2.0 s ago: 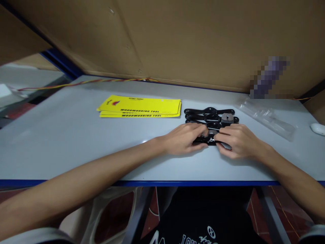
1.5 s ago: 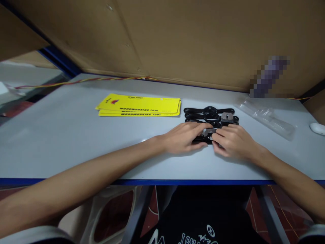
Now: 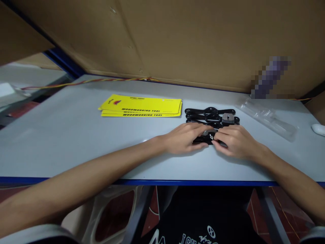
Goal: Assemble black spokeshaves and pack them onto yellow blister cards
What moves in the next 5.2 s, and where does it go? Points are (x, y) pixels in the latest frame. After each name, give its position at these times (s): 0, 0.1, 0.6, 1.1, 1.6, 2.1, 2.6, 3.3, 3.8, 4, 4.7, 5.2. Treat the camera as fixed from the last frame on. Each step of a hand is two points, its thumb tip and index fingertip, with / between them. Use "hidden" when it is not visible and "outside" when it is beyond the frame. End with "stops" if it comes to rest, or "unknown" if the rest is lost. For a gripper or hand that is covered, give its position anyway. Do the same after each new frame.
left hand: (207, 143)/(212, 130) (206, 144)/(211, 131) (206, 143)/(212, 131) (207, 144)/(212, 130) (207, 143)/(212, 130) (206, 143)/(209, 131) (206, 143)/(205, 137) stops
right hand: (214, 140)/(215, 141) (213, 140)/(211, 137) (211, 137)/(213, 140) (212, 137)/(213, 138) (217, 141)/(211, 140) (222, 142)/(209, 141) (224, 138)/(216, 139) (221, 139)/(219, 140) (219, 138)/(220, 139) (219, 139)/(219, 139) (215, 144)/(210, 144) (212, 136)/(216, 139)

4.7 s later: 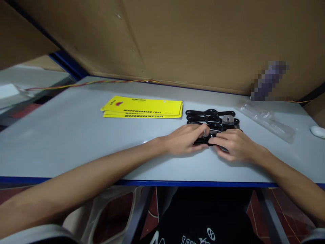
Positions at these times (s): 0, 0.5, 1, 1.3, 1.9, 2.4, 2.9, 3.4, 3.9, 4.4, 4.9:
black spokeshave: (209, 140) (209, 141) (206, 141) (207, 141) (207, 143) (207, 143) (207, 143) (207, 143) (207, 143) (211, 147) (208, 146)
grey slotted steel blade: (228, 120) (228, 120) (228, 120) (228, 120) (228, 119) (220, 121) (212, 124) (212, 124) stops
left hand: (206, 144)/(204, 137) (207, 145)/(204, 138) (206, 145)/(206, 138) (206, 146)/(208, 138) (200, 140)/(205, 131) (199, 132)/(203, 129) (200, 124)/(204, 124) (203, 124)/(204, 125) (203, 128)/(202, 127) (209, 143)/(212, 139) (202, 119)/(204, 121)
right hand: (215, 145)/(210, 146) (213, 137)/(216, 140) (214, 138)/(213, 139) (214, 134)/(216, 138) (228, 120)/(232, 118) (220, 118)/(224, 122) (217, 121)/(218, 121) (217, 120)/(214, 119) (232, 123)/(239, 127) (235, 135)/(234, 140) (231, 132)/(233, 138)

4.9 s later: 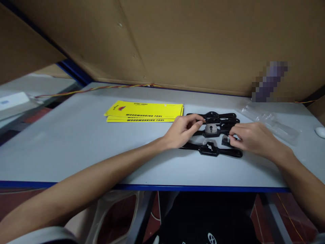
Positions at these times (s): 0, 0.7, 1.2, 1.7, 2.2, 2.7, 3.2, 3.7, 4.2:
small silver thumb screw: hidden (241, 140) (239, 143) (235, 122) (226, 110) (213, 129) stops
left hand: (202, 122)/(204, 123) (204, 129)/(207, 124) (206, 132)/(217, 131) (212, 121)/(213, 119) (214, 128)/(214, 128) (205, 125)/(203, 123) (207, 133)/(207, 122) stops
right hand: (232, 134)/(235, 140) (242, 128)/(246, 127) (238, 142)/(242, 145) (233, 125)/(234, 126) (224, 109)/(227, 112) (213, 129)/(216, 134) (214, 130)/(214, 132) (215, 130)/(217, 134) (215, 126)/(218, 131)

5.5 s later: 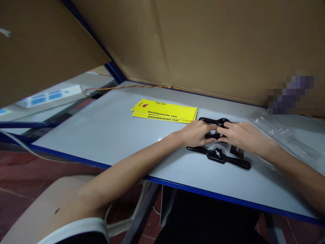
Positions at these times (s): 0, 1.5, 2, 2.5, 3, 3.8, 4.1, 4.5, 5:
right hand: (222, 138)/(224, 135) (224, 136)/(225, 137) (226, 140)/(225, 145) (227, 139)/(229, 142) (224, 137)/(223, 135) (222, 136)/(224, 140) (226, 138)/(224, 138) (223, 135)/(225, 138) (221, 133)/(222, 137)

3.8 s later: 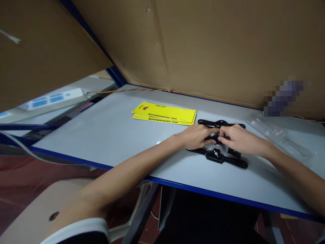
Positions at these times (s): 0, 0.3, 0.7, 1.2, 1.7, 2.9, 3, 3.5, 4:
small silver thumb screw: (220, 137) (220, 137) hidden hidden hidden hidden hidden (216, 128) (219, 133)
left hand: (214, 141)/(218, 131) (214, 141)/(216, 132) (214, 141)/(215, 132) (213, 140)/(216, 130) (215, 142)/(212, 135) (216, 142)/(213, 137) (216, 142)/(213, 137) (215, 142)/(211, 135) (216, 141)/(211, 135)
right hand: (220, 137)/(222, 140) (224, 139)/(221, 139) (221, 137)/(223, 139) (219, 134)/(220, 138) (220, 137)/(223, 139) (225, 134)/(221, 143) (224, 134)/(220, 142) (218, 131)/(214, 130) (220, 135)/(217, 135)

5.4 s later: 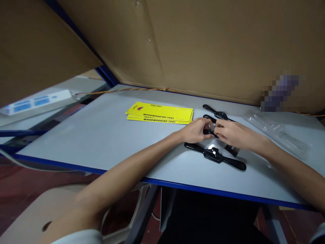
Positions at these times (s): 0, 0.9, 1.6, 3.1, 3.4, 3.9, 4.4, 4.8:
left hand: (213, 136)/(210, 131) (213, 132)/(212, 130) (213, 132)/(212, 129) (214, 135)/(215, 126) (213, 137)/(216, 127) (214, 137)/(216, 127) (213, 137)/(216, 126) (214, 137)/(213, 130)
right hand: (219, 134)/(218, 138) (219, 131)/(216, 135) (218, 134)/(222, 137) (221, 132)/(221, 131) (221, 137)/(222, 140) (220, 134)/(223, 135) (226, 136)/(223, 139) (226, 133)/(226, 135)

